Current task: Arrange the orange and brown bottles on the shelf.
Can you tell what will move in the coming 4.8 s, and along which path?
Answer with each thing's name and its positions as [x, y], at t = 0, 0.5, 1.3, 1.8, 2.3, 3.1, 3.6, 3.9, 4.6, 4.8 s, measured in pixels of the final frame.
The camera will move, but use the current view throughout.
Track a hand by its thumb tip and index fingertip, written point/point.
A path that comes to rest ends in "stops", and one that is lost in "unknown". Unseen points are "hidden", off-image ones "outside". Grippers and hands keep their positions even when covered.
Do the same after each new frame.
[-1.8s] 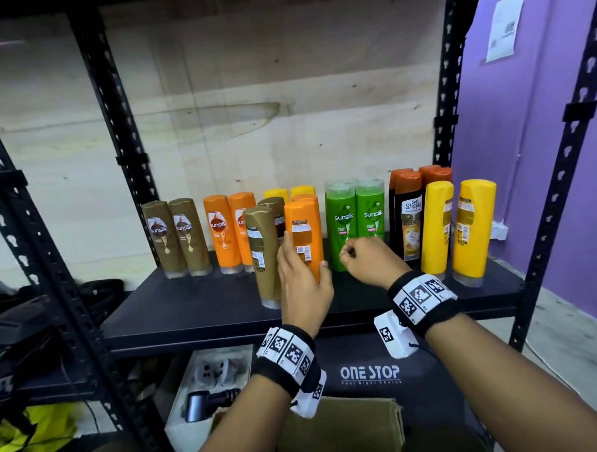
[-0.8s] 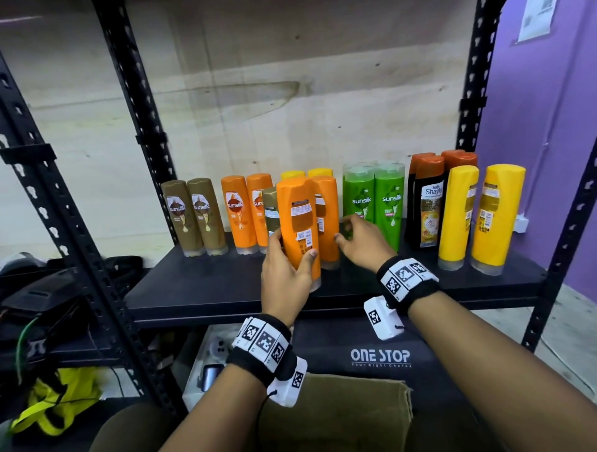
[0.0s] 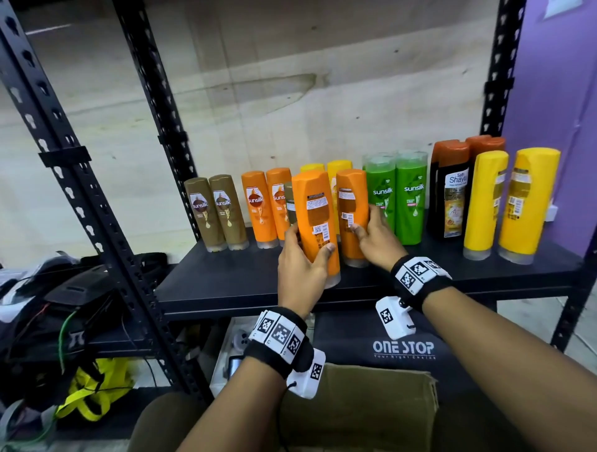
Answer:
orange Sunsilk bottle: [316, 227] [368, 230] [395, 211] [396, 209] [379, 201] stops
orange Sunsilk bottle: [354, 217] [404, 220] [427, 209] [423, 208] stops
brown Sunsilk bottle: [290, 205] [290, 205] [290, 205] [290, 205] [290, 205] [300, 228] [289, 227] [273, 226] [275, 226] [279, 225]
left hand: [331, 242]/[308, 221] [376, 248]/[353, 226] [399, 228]/[376, 210] [400, 227]/[375, 207] [376, 241]/[372, 242] [310, 246]/[291, 240] [317, 252]/[290, 234] [302, 252]/[275, 233] [299, 250]/[277, 235] [304, 249]/[283, 235]
right hand: [351, 224]/[363, 206] [398, 227]/[407, 205] [419, 220]/[433, 201] [418, 222]/[433, 203] [415, 239]/[418, 239] [344, 247]/[347, 252] [335, 238]/[339, 241] [316, 225]/[333, 202] stops

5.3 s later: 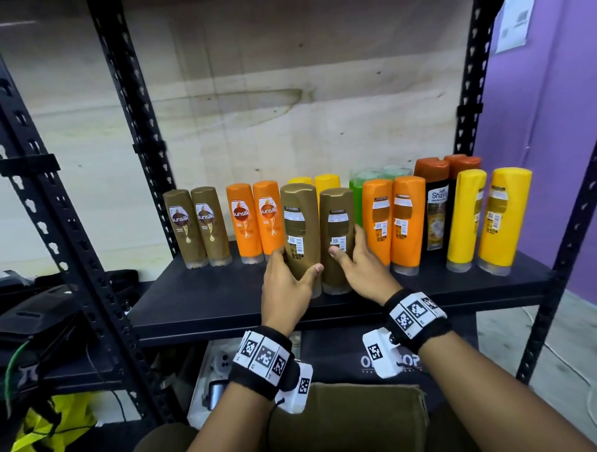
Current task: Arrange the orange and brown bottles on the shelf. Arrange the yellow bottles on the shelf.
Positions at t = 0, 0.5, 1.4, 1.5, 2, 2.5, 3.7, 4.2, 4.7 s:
brown Sunsilk bottle: [301, 238] [351, 246] [385, 235] [385, 235] [386, 236] stops
brown Sunsilk bottle: [337, 240] [391, 242] [418, 232] [418, 232] [420, 233] [418, 226] stops
yellow Sunsilk bottle: [465, 220] [465, 220] [465, 220] [465, 220] [465, 220] [465, 220] [465, 214] [475, 226] [447, 223]
yellow Sunsilk bottle: [504, 220] [504, 220] [504, 220] [504, 220] [504, 220] [504, 220] [501, 218] [532, 229] [500, 221]
left hand: [319, 263]/[292, 247] [369, 273]/[340, 254] [401, 262]/[369, 242] [402, 262]/[368, 242] [388, 271]/[372, 260] [450, 260]/[439, 269] [479, 220]/[459, 211] [492, 223]/[471, 214] [462, 219]/[438, 207]
right hand: [331, 246]/[347, 220] [385, 248]/[400, 225] [410, 242]/[428, 218] [410, 243]/[429, 219] [418, 246]/[434, 228] [476, 251]/[473, 254] [502, 220]/[520, 199] [534, 220]/[545, 208] [509, 211]/[509, 198]

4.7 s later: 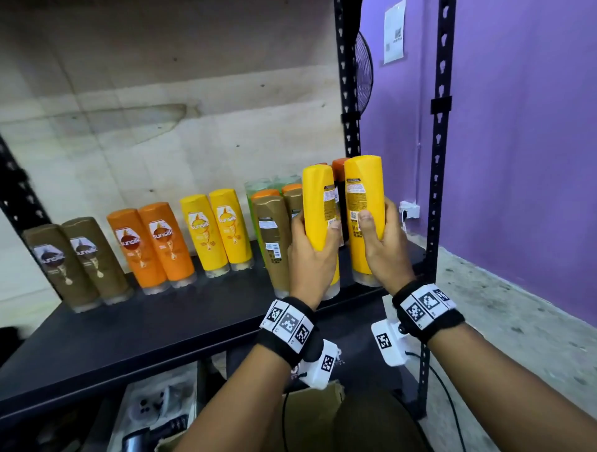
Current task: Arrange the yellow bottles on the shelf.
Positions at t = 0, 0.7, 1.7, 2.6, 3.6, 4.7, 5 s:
yellow Sunsilk bottle: [322, 226] [213, 263] [190, 259] [195, 262] stops
yellow Sunsilk bottle: [366, 218] [254, 253] [231, 254] [226, 257] [228, 255] [223, 258] [221, 258]
left hand: [332, 221]/[315, 213] [226, 258]/[210, 247] [207, 259]/[189, 251] [172, 261]/[192, 254] [205, 263]/[199, 261] [207, 266]/[186, 258] [210, 267]/[177, 243]
right hand: [366, 210]/[370, 197] [255, 248]/[262, 227] [244, 249]/[243, 237] [229, 261]/[235, 253] [224, 268]/[240, 255] [218, 269]/[248, 223] [217, 268]/[238, 211]

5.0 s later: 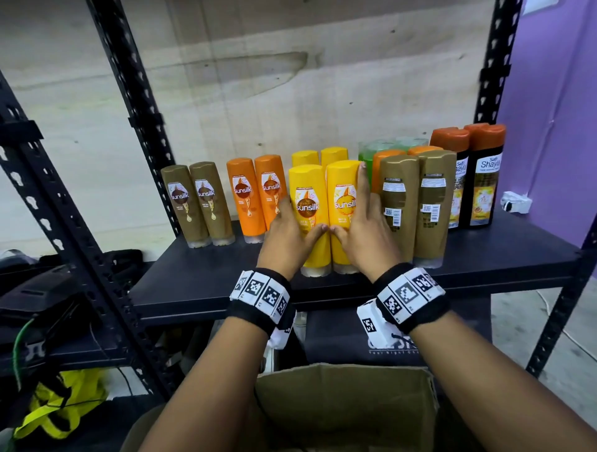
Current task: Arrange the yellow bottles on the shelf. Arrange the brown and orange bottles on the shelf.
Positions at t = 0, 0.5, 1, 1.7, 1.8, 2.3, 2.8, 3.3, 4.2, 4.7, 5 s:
brown Sunsilk bottle: [399, 209] [399, 209] [399, 209] [399, 209] [399, 209] [399, 209] [399, 209] [399, 209] [395, 214] [365, 219] [331, 219]
brown Sunsilk bottle: [434, 209] [434, 209] [434, 209] [434, 209] [434, 209] [434, 209] [434, 209] [434, 209] [433, 209] [409, 215] [370, 216]
yellow Sunsilk bottle: [310, 218] [310, 214] [309, 203] [308, 199] [309, 199] [309, 199] [301, 161] stops
yellow Sunsilk bottle: [343, 215] [342, 209] [338, 198] [338, 194] [337, 193] [338, 193] [338, 154] stops
left hand: [325, 224]/[293, 195] [324, 220]/[296, 195] [321, 208]/[294, 188] [320, 206]/[298, 192] [320, 205]/[299, 194] [320, 209]/[299, 197] [311, 223]/[307, 229] [356, 233]/[350, 240] [412, 233]/[380, 207] [382, 237]/[356, 220] [348, 237]/[324, 218]
right hand: [331, 226]/[367, 167] [331, 221]/[366, 170] [326, 209]/[359, 174] [324, 208]/[358, 174] [324, 208]/[358, 173] [328, 211]/[358, 178] [331, 233]/[336, 231] [392, 238]/[392, 246] [425, 231]/[443, 207] [404, 236]/[418, 215] [368, 234]/[381, 212]

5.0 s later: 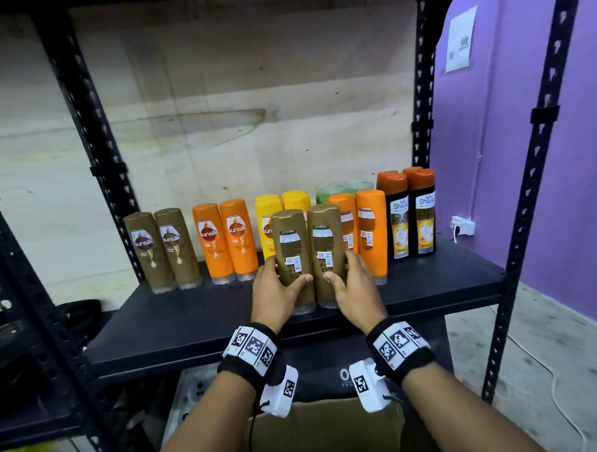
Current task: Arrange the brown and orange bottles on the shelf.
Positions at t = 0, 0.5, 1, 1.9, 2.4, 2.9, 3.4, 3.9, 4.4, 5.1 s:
orange Sunsilk bottle: [347, 228] [347, 228] [347, 228] [351, 235] [353, 233] [353, 243] [349, 246] [274, 248] [186, 270] [165, 277]
orange Sunsilk bottle: [373, 235] [373, 235] [373, 235] [372, 233] [371, 233] [380, 243] [380, 244] [335, 240] [259, 262] [242, 269]
brown Sunsilk bottle: [293, 259] [279, 252] [277, 249] [254, 246] stops
brown Sunsilk bottle: [327, 254] [309, 247] stops
left hand: [309, 275]/[287, 257] [295, 267]/[274, 251] [292, 265]/[270, 250] [347, 249]/[331, 235] [349, 254]/[325, 227] [352, 268]/[328, 243] [357, 253]/[344, 242] [295, 249]/[281, 235] [221, 267]/[209, 259] [208, 275]/[192, 267]
right hand: [327, 270]/[338, 249] [308, 265]/[321, 249] [307, 265]/[321, 248] [376, 249]/[381, 241] [370, 252]/[385, 230] [375, 263]/[390, 243] [374, 245]/[382, 232] [326, 238]/[336, 226] [247, 259]/[258, 243] [252, 267]/[246, 254]

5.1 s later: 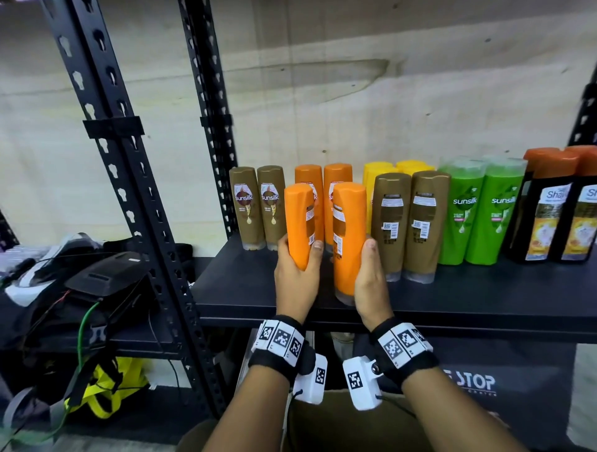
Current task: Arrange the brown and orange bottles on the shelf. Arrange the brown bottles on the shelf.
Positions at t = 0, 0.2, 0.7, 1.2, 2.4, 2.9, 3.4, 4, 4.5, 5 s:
orange Sunsilk bottle: [301, 236] [302, 238] [302, 241] [303, 241] [304, 244] [304, 235] [307, 216] [308, 213] stops
orange Sunsilk bottle: [349, 240] [349, 242] [344, 241] [344, 241] [344, 244] [339, 236] [334, 217] [335, 213] [337, 211] [344, 207]
left hand: [319, 241]/[299, 230] [301, 238]/[300, 233] [282, 236]/[298, 240] [297, 238]/[296, 239] [320, 236]/[285, 209] [321, 229]/[290, 200] [320, 214]/[291, 190] [320, 211]/[293, 187] [315, 227]/[297, 216] [355, 232]/[345, 239]
right hand: [368, 240]/[357, 225] [364, 242]/[357, 229] [335, 252]/[354, 238] [345, 249]/[355, 238] [335, 221]/[373, 170] [332, 221]/[352, 174] [331, 210]/[349, 166] [333, 208]/[349, 164] [327, 222]/[342, 190] [392, 234]/[392, 241]

